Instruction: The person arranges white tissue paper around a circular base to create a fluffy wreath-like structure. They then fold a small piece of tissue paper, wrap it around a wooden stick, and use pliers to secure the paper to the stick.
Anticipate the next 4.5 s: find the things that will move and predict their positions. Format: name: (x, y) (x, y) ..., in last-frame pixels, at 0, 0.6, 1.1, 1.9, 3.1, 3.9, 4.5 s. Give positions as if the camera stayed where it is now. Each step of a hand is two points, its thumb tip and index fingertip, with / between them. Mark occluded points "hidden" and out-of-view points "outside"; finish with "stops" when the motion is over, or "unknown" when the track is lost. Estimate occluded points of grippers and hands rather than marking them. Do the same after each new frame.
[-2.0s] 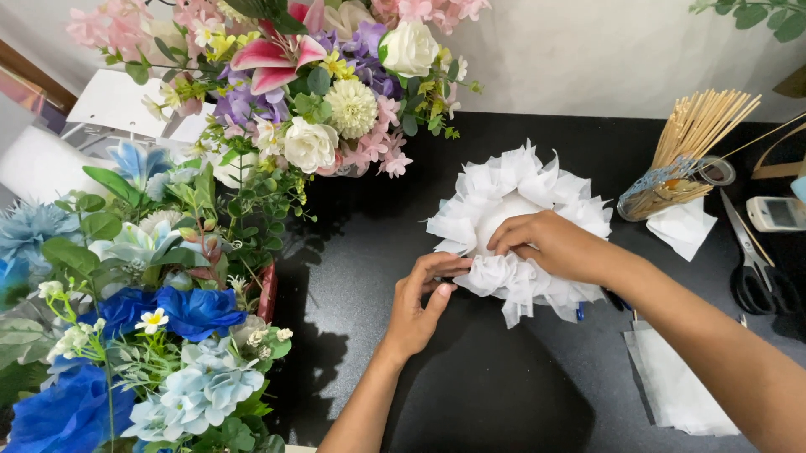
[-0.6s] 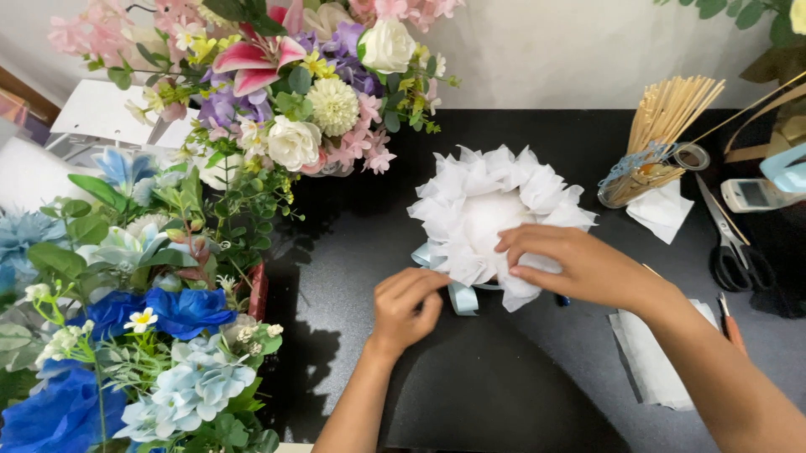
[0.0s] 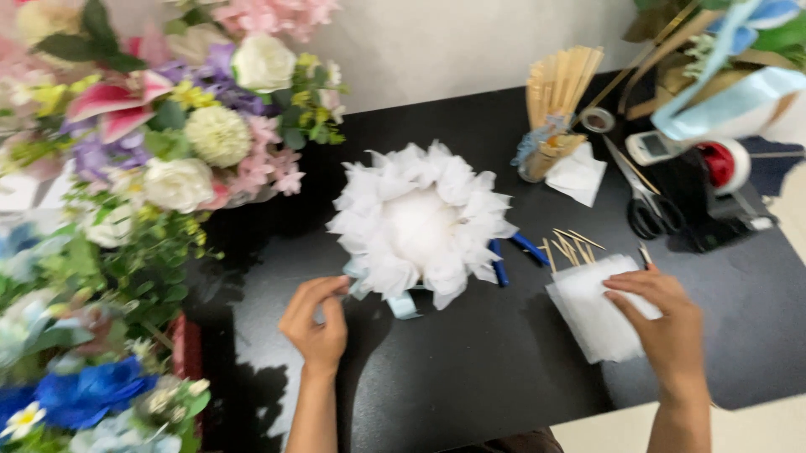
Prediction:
white tissue paper sheet: (600, 306) (600, 306) (600, 306) (601, 299) (555, 302) (453, 335) (462, 332)
left hand: (326, 292)/(346, 284) (303, 291)/(315, 278) (299, 291)/(309, 281) (371, 328)/(396, 319) (548, 316)/(555, 299) (476, 326)/(473, 304) (457, 331)/(452, 319)
right hand: (607, 294)/(608, 284) (596, 314)/(596, 309) (607, 315)/(608, 308) (608, 311)/(602, 312) (592, 322)/(590, 318) (490, 364)/(479, 350) (489, 332)/(491, 310)

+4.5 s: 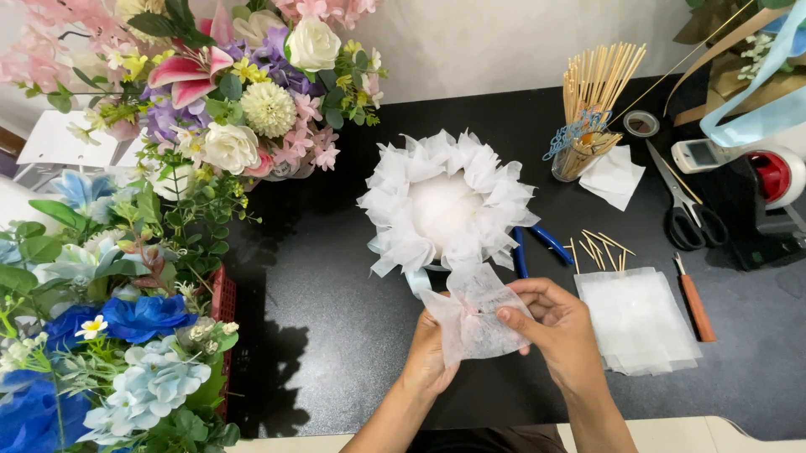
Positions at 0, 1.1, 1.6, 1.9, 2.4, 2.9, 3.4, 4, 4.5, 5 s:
white tissue paper sheet: (475, 315) (485, 297) (499, 298) (504, 293) (508, 286) (514, 287) (490, 278) (499, 272) (496, 259) (503, 249)
left hand: (468, 307)/(466, 296) (461, 302)/(459, 291) (485, 321)/(482, 320) (481, 307)/(487, 307) (486, 307)/(493, 310) (493, 310)/(496, 319) (474, 305)/(482, 314) (472, 300)/(466, 299) (475, 291)/(466, 300) (476, 277)/(478, 270)
right hand: (499, 311)/(504, 292) (471, 313)/(477, 291) (478, 312)/(485, 306) (481, 304)/(485, 299) (495, 305)/(486, 294) (502, 306)/(493, 300) (534, 306)/(484, 244) (476, 293)/(491, 288) (471, 277)/(488, 271) (470, 263)/(487, 259)

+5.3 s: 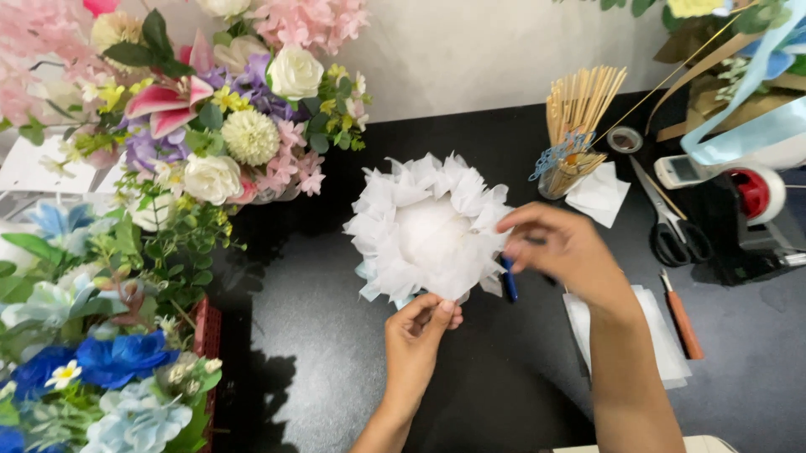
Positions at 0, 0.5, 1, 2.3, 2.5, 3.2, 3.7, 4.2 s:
white tissue paper sheet: (447, 267) (445, 264) (441, 262) (439, 266) (437, 265) (431, 273) stops
short wooden stick: hidden hidden (609, 162) (461, 332) (459, 333) (454, 336) (447, 337) (447, 337)
left hand: (450, 302)/(456, 306) (450, 296)/(458, 300) (445, 292)/(454, 297) (450, 299)/(458, 301) (448, 300)/(459, 306) (443, 303)/(449, 300) (435, 306)/(439, 299) (434, 308)/(439, 302)
right hand: (505, 252)/(499, 233) (579, 177)/(573, 169) (622, 161)/(618, 165) (454, 318)/(451, 316) (455, 318)/(450, 320) (517, 296)/(508, 290) (790, 222)/(790, 227) (798, 224)/(804, 234)

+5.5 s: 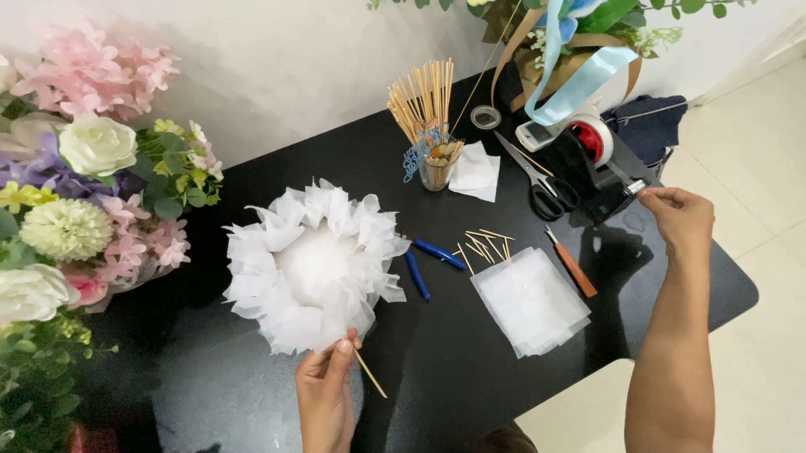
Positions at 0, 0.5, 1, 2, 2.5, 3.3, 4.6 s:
white tissue paper sheet: (335, 310) (328, 316) (346, 329) (344, 328) (343, 323) (371, 351) (352, 339)
short wooden stick: (369, 371) (369, 376) (355, 398) hidden hidden hidden hidden
piece of clear tape: (642, 191) (646, 189) (347, 395) hidden hidden hidden hidden
left hand: (346, 342)/(351, 335) (349, 347)/(355, 339) (353, 361)/(356, 362) (357, 374)/(364, 363) (359, 369)/(363, 354) (359, 361)/(362, 362) (360, 354)/(348, 339)
right hand: (642, 192)/(645, 192) (649, 192)/(651, 192) (354, 404)/(347, 402) (353, 375)/(343, 368) (352, 369)/(344, 358) (370, 367)/(370, 346) (351, 347)/(354, 337)

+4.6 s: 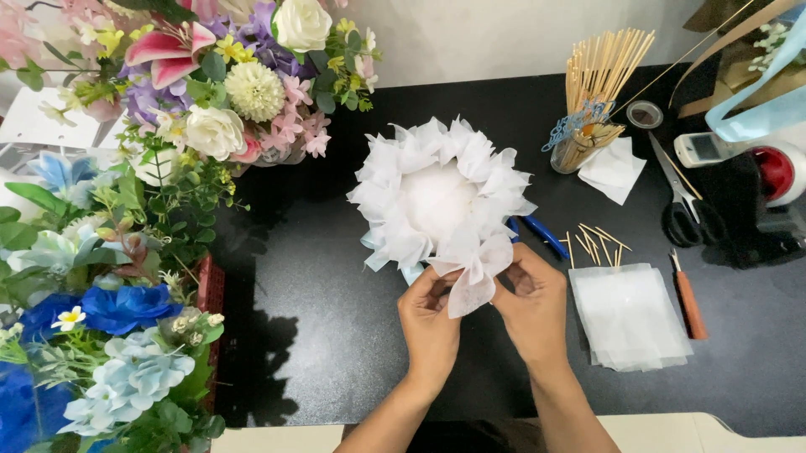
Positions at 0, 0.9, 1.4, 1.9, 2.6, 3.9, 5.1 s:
white tissue paper sheet: (472, 267) (470, 238) (463, 245) (452, 253) (456, 239) (478, 231) (472, 236)
left hand: (472, 284)/(464, 267) (455, 267)/(463, 273) (472, 263)/(474, 264) (474, 266)/(475, 260) (464, 266)/(470, 260) (457, 273)/(475, 260) (469, 272)/(480, 266)

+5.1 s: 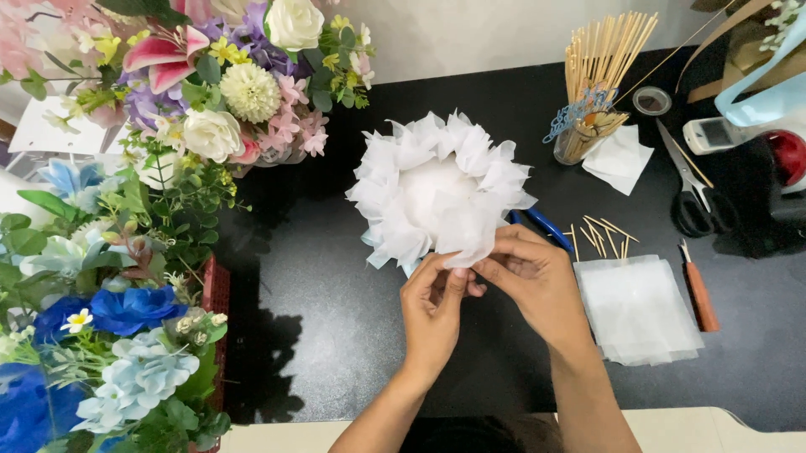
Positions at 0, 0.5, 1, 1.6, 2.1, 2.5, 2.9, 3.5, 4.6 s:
white tissue paper sheet: (466, 232) (468, 226) (484, 245) (477, 229) (501, 236) (467, 244) (475, 237) (493, 243) (459, 227)
left hand: (463, 268)/(474, 262) (463, 269)/(477, 259) (459, 267)/(476, 269) (467, 273)/(473, 270) (475, 280)/(478, 272) (470, 280)/(474, 291) (466, 279)/(474, 275) (468, 290)/(476, 280) (469, 287)/(473, 271)
right hand: (477, 264)/(469, 249) (467, 263)/(476, 258) (475, 259)/(480, 238) (474, 264)/(474, 256) (473, 266)/(474, 250) (479, 272)/(470, 257) (468, 271)/(467, 254) (465, 275)/(467, 243) (468, 258)/(468, 267)

